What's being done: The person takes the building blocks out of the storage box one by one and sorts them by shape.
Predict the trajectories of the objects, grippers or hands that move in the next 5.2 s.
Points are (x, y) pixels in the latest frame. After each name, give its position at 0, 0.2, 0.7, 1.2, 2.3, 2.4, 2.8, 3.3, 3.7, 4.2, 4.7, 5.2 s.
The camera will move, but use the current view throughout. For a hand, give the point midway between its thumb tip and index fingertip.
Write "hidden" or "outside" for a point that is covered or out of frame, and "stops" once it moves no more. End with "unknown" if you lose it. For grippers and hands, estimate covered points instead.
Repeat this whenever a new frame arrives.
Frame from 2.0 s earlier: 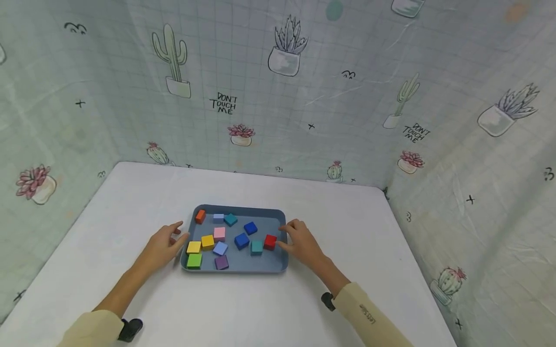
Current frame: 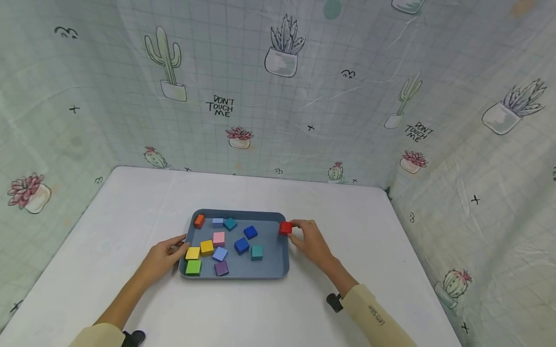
red cube: (286, 228) (291, 224) (298, 222) (297, 226) stops
right hand: (288, 230) (293, 227) (300, 224) (298, 227) (299, 227) (299, 227) (299, 225) (275, 231) (257, 248) (251, 255) stops

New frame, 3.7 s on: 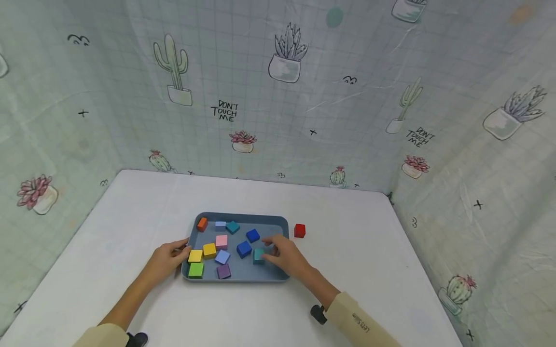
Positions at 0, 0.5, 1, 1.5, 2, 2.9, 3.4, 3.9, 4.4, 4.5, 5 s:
right hand: (260, 250) (253, 258) (255, 254) (257, 255) stops

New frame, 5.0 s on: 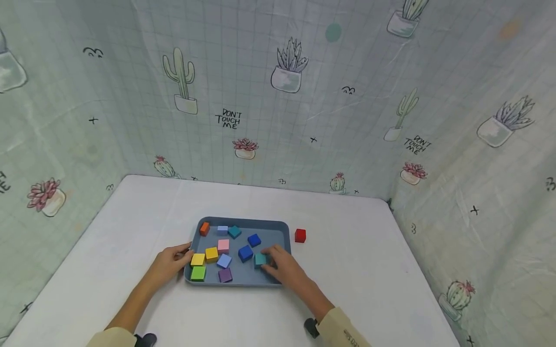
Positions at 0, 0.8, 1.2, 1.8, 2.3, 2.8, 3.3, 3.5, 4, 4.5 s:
teal cube: (261, 260) (285, 239) (302, 239) (315, 245) (315, 240) stops
right hand: (260, 262) (285, 243) (303, 242) (315, 246) (316, 242) (315, 239) (314, 239) (313, 239) (306, 233) (279, 241)

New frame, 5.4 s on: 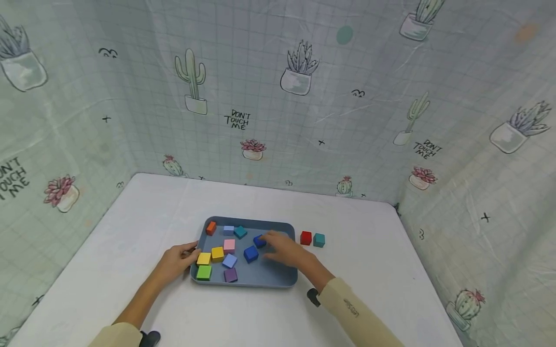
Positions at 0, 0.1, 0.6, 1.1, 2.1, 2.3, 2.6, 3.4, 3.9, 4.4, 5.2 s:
dark blue cube: (251, 254) (251, 254) (251, 254) (251, 255) (252, 253) (255, 251) (262, 243) (288, 240) (303, 232) (316, 228) (330, 231)
right hand: (258, 251) (256, 251) (252, 255) (249, 255) (250, 254) (252, 253) (261, 246) (287, 241) (303, 234) (316, 231) (330, 234)

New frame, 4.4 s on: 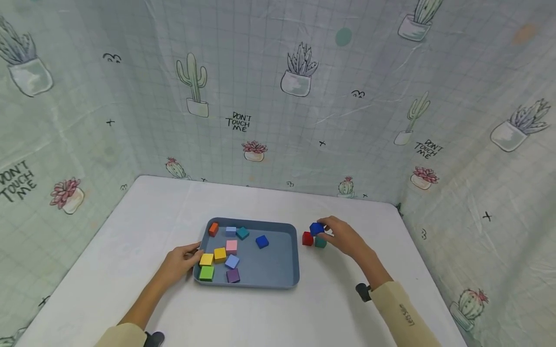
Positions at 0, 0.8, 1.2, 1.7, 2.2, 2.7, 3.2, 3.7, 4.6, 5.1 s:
dark blue cube: (317, 228) (331, 232) (335, 236) (333, 239) stops
right hand: (317, 232) (331, 235) (335, 238) (333, 242) (333, 244) (328, 235) (303, 236) (279, 238) (256, 240) (246, 242)

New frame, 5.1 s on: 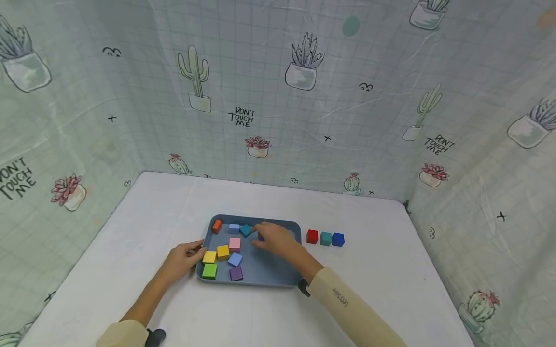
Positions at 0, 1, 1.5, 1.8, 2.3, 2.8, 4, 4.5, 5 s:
pink cube: (235, 245) (235, 245) (235, 245) (234, 246) (237, 245) (253, 235) (319, 224) (339, 227) (351, 231)
right hand: (249, 240) (237, 245) (234, 247) (233, 248) (237, 246) (253, 237) (320, 225) (340, 227) (352, 231)

